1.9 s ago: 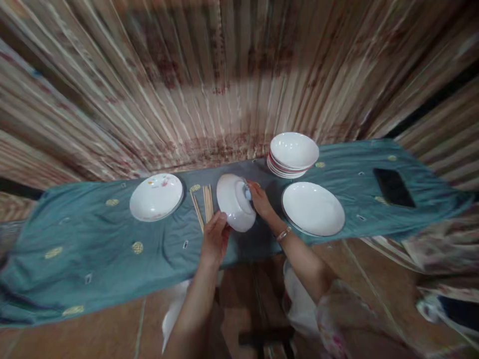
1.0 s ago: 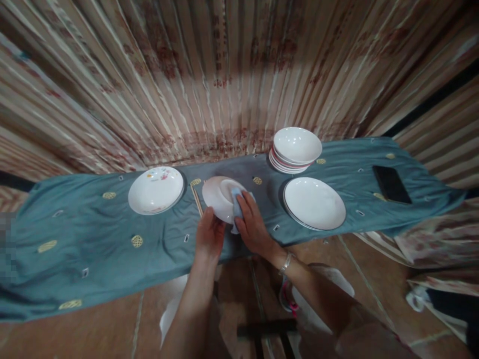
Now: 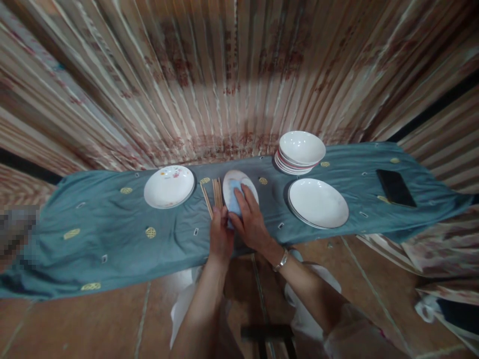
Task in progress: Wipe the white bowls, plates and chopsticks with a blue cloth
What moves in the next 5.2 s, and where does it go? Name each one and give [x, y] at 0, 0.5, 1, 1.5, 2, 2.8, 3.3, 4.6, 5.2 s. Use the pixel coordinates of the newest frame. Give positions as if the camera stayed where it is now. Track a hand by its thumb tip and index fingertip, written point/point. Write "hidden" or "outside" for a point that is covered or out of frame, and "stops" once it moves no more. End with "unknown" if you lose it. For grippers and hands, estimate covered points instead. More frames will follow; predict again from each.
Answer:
white shallow bowl: [239, 192] [243, 196] [247, 200] [243, 197] [237, 198] [238, 195] [238, 196] [242, 193] [241, 197]
light blue cloth: [235, 196] [234, 198] [248, 185] [254, 187] [252, 196] [241, 199] [245, 192] [238, 198] [248, 192]
right hand: [232, 214]/[235, 188] [231, 217]/[224, 199] [250, 194]/[246, 173] [256, 189]/[256, 173] [252, 203]/[253, 188] [238, 217]/[241, 193] [243, 206]/[244, 184] [237, 216]/[238, 192] [250, 195]/[248, 177]

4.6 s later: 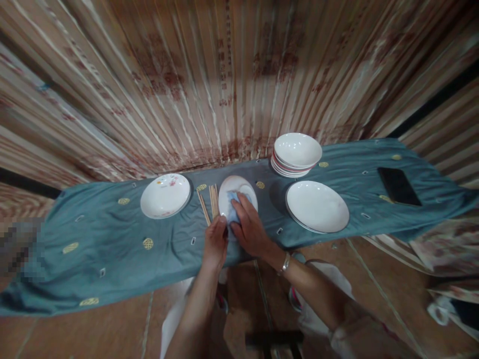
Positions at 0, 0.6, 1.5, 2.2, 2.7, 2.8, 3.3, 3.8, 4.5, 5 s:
white shallow bowl: [237, 200] [237, 205] [231, 207] [239, 197] [249, 200] [249, 200] [249, 200] [247, 204] [234, 209] [228, 209]
light blue cloth: [234, 206] [244, 199] [249, 205] [230, 207] [237, 203] [239, 199] [236, 203] [257, 188] [249, 200] [249, 208]
left hand: [228, 216]/[226, 226] [230, 218]/[233, 224] [221, 215]/[223, 215] [229, 216]/[229, 215] [235, 218]/[236, 230] unknown
right hand: [233, 225]/[233, 200] [245, 202]/[244, 184] [250, 213]/[251, 197] [231, 230]/[224, 208] [238, 215]/[232, 193] [242, 209]/[235, 188] [235, 215]/[229, 192] [259, 181]/[250, 171] [251, 194]/[246, 187] [251, 207]/[247, 196]

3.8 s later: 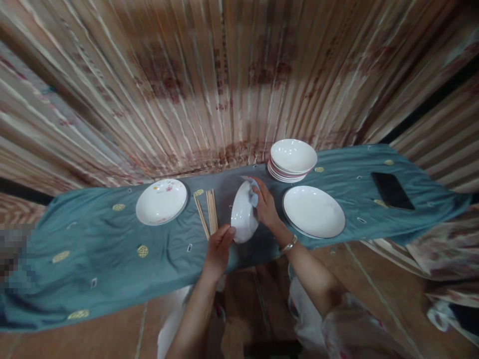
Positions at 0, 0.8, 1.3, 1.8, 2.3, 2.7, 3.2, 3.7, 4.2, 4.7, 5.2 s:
white shallow bowl: [244, 210] [230, 215] [225, 214] [226, 210] [232, 204] [238, 200] [244, 205] [247, 208] [237, 209] [232, 210] [231, 208]
light blue cloth: [254, 193] [246, 205] [246, 214] [231, 218] [222, 216] [223, 210] [233, 206] [237, 204] [247, 200] [247, 206] [238, 215]
left hand: [234, 228]/[233, 242] [214, 218]/[214, 220] [207, 215]/[208, 215] [211, 215]/[212, 213] [217, 215]/[219, 216] [219, 216]/[225, 213] [232, 220]/[234, 230] [235, 223]/[234, 238] [226, 221]/[228, 229] [222, 217]/[226, 218] [218, 216]/[222, 215]
right hand: [255, 187]/[247, 177] [248, 199]/[244, 193] [248, 212]/[245, 202] [232, 235]/[233, 212] [226, 235]/[217, 218] [222, 229]/[216, 209] [235, 213]/[229, 192] [239, 211]/[230, 193] [250, 193]/[247, 180] [250, 206]/[250, 192] [240, 228]/[238, 206]

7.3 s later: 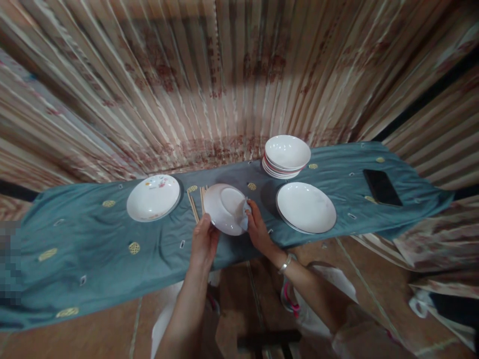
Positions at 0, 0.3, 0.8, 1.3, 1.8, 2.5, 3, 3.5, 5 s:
white shallow bowl: [226, 208] [225, 209] [230, 204] [234, 204] [233, 202] [232, 207] [230, 207] [230, 206] [238, 211]
light blue cloth: [245, 213] [243, 220] [235, 215] [237, 201] [232, 206] [232, 195] [242, 201] [243, 211] [240, 192]
left hand: [212, 211]/[212, 213] [208, 210]/[209, 209] [217, 211]/[218, 210] [225, 215]/[228, 216] [221, 214]/[221, 221] [229, 219]/[230, 214] [223, 217]/[223, 212] [220, 212]/[219, 208] [236, 226]/[235, 220]
right hand: [248, 212]/[246, 200] [245, 221]/[247, 204] [232, 232]/[234, 207] [236, 207]/[242, 184] [231, 222]/[228, 201] [236, 199]/[231, 185] [246, 202]/[243, 191] [243, 223]/[244, 203] [242, 188]/[236, 178]

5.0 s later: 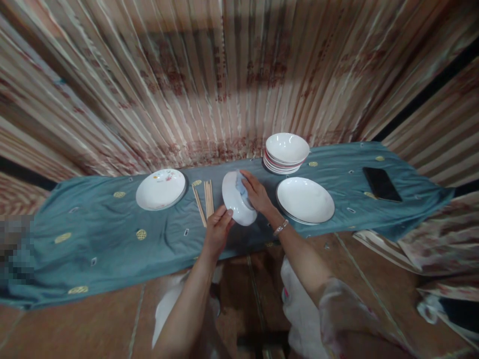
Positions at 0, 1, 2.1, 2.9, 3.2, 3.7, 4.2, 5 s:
white shallow bowl: [239, 198] [221, 198] [229, 195] [228, 198] [229, 198] [233, 194] [240, 196] [238, 198]
light blue cloth: [241, 184] [232, 207] [231, 200] [238, 197] [242, 200] [233, 203] [235, 197] [251, 197]
left hand: [237, 211]/[236, 208] [214, 202]/[211, 201] [227, 207]/[227, 202] [226, 207]/[227, 202] [226, 205]/[227, 201] [231, 206]/[231, 202] [238, 211]/[241, 205] [237, 212]/[241, 207]
right hand: [243, 180]/[238, 172] [233, 215]/[233, 195] [232, 202]/[230, 182] [243, 198]/[239, 187] [246, 205]/[240, 193] [235, 213]/[230, 192] [235, 194]/[227, 174] [247, 178]/[240, 169]

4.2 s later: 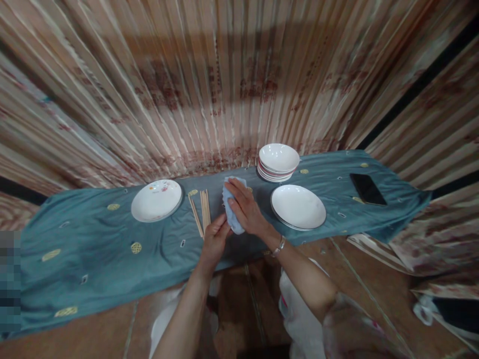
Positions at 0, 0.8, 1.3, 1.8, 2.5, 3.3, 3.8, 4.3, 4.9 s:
white shallow bowl: [237, 204] [235, 206] [229, 207] [225, 207] [221, 207] [225, 208] [222, 206] [234, 207] [234, 207]
light blue cloth: [232, 206] [247, 206] [247, 211] [245, 217] [240, 217] [251, 191] [222, 214] [226, 195] [239, 185]
left hand: [235, 220]/[238, 213] [234, 220]/[237, 215] [227, 218]/[230, 212] [221, 215]/[220, 212] [216, 212]/[213, 211] [216, 212]/[213, 213] [218, 213]/[216, 210] [233, 218]/[235, 213] [232, 218]/[235, 213]
right hand: [232, 203]/[223, 184] [242, 186]/[235, 178] [240, 196]/[237, 188] [240, 201]/[238, 195] [240, 201]/[238, 192] [262, 175]/[258, 175] [225, 216]/[216, 209] [228, 208]/[218, 192] [242, 189]/[237, 180]

